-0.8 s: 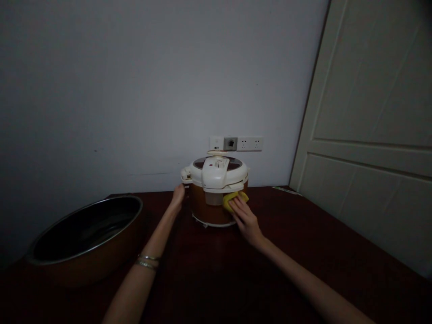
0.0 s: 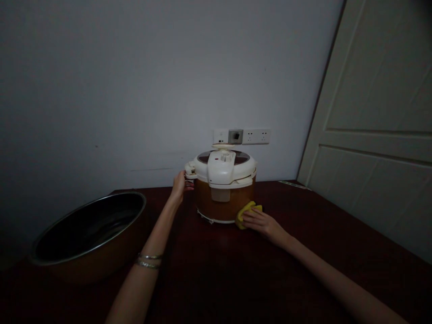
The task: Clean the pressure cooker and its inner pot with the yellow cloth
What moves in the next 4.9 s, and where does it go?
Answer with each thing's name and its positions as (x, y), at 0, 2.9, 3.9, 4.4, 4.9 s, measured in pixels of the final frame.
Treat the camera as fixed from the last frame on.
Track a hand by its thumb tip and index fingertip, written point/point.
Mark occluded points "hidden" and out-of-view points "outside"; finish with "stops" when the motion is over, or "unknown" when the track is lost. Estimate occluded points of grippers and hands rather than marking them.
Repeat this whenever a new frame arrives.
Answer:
yellow and black cloth: (247, 214) (247, 211) (215, 243) (185, 188) (192, 185)
left hand: (186, 172)/(190, 172) (189, 170)/(193, 173) (216, 233)/(215, 230) (185, 185)/(181, 181) (195, 187)/(193, 179)
right hand: (252, 227)/(241, 225) (242, 208)/(240, 204) (219, 244)/(219, 229) (251, 236)/(246, 234) (248, 241)/(244, 240)

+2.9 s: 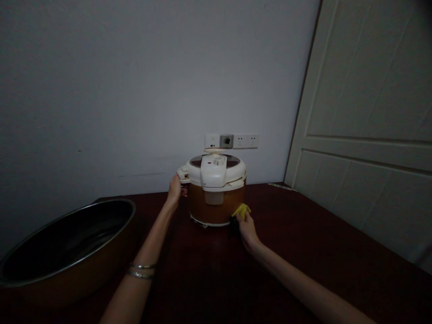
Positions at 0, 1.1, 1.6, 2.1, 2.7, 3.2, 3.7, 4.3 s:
yellow and black cloth: (240, 214) (209, 248) (178, 193) (185, 191) (192, 205) (197, 197) (200, 209) (215, 222)
left hand: (182, 176)/(186, 178) (210, 237)/(209, 235) (178, 190)/(174, 187) (188, 192)/(186, 184) (204, 217)/(193, 201) (207, 209)/(196, 192) (207, 208)/(204, 202) (209, 215)/(214, 209)
right hand: (235, 211)/(233, 208) (214, 248)/(213, 234) (245, 239)/(240, 238) (242, 244)/(237, 243) (241, 247)/(238, 248) stops

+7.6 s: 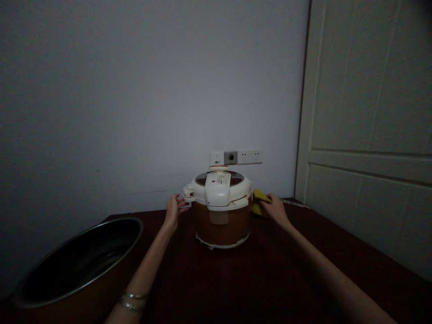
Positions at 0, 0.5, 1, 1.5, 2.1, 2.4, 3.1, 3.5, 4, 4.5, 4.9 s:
yellow and black cloth: (259, 202) (243, 180) (208, 182) (232, 202) (220, 177) (224, 182) (203, 176) (207, 189) (203, 179) (228, 251) (244, 272)
right hand: (262, 200)/(262, 198) (242, 184)/(237, 176) (204, 201)/(196, 187) (236, 212)/(224, 200) (215, 184)/(211, 181) (222, 192)/(215, 189) (191, 188)/(195, 187) (202, 212)/(200, 215) (193, 194)/(192, 193) (215, 272)/(211, 265) (240, 285)/(233, 280)

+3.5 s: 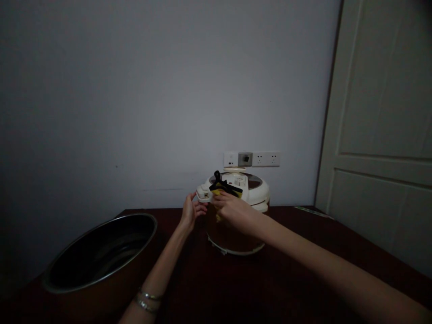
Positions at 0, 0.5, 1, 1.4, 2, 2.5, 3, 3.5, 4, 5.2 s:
yellow and black cloth: (223, 190) (218, 180) (246, 259) (262, 284) (249, 270) (259, 245) (203, 194) (205, 215) (199, 186) (196, 190)
left hand: (194, 196)/(200, 193) (193, 196)/(199, 192) (193, 196)/(198, 192) (195, 197)/(198, 193) (188, 193)/(190, 188) (261, 234)/(262, 224) (205, 188)/(205, 186) (206, 203)/(207, 203) (203, 184)/(205, 184) (198, 185)/(198, 185)
right hand: (218, 214)/(215, 217) (208, 195)/(207, 193) (232, 281)/(227, 272) (259, 298)/(249, 291) (250, 273)/(241, 263) (259, 222)/(254, 219) (288, 193)/(282, 204) (288, 194)/(282, 202) (285, 196)/(280, 203) (283, 199)/(279, 200)

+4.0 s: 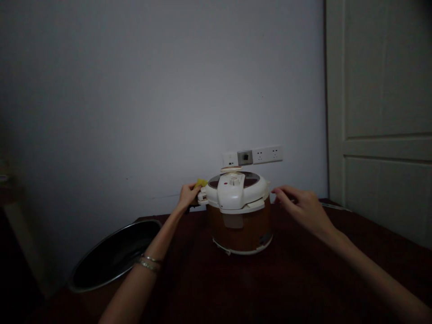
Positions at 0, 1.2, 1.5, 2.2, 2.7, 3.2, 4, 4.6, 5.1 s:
yellow and black cloth: (198, 189) (196, 193) (196, 203) (200, 238) (216, 242) (247, 278) (251, 264) (282, 285) (255, 285)
left hand: (202, 187)/(204, 187) (197, 188)/(198, 188) (195, 198)/(196, 193) (199, 229)/(202, 227) (222, 255)/(226, 251) (250, 294)/(257, 283) (247, 255)/(248, 252) (267, 266)/(270, 255) (212, 237)/(216, 232)
right hand: (275, 191)/(273, 198) (275, 194)/(274, 196) (272, 195)/(271, 197) (272, 195)/(272, 197) (269, 198)/(269, 200) (270, 200)/(270, 201) (274, 276)/(276, 286) (275, 279)/(267, 262) (243, 277)/(242, 276)

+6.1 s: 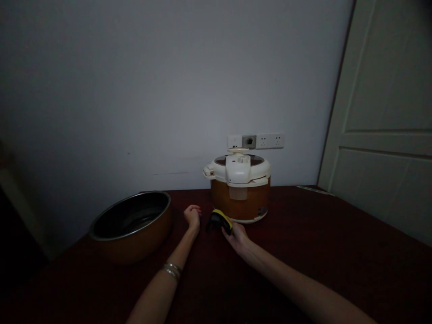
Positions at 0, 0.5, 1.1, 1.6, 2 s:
yellow and black cloth: (221, 221) (248, 245) (264, 255) stops
right hand: (225, 219)/(227, 218) (247, 235)/(245, 240) (260, 242)/(264, 240) (265, 229)/(261, 232) (260, 194)/(255, 198)

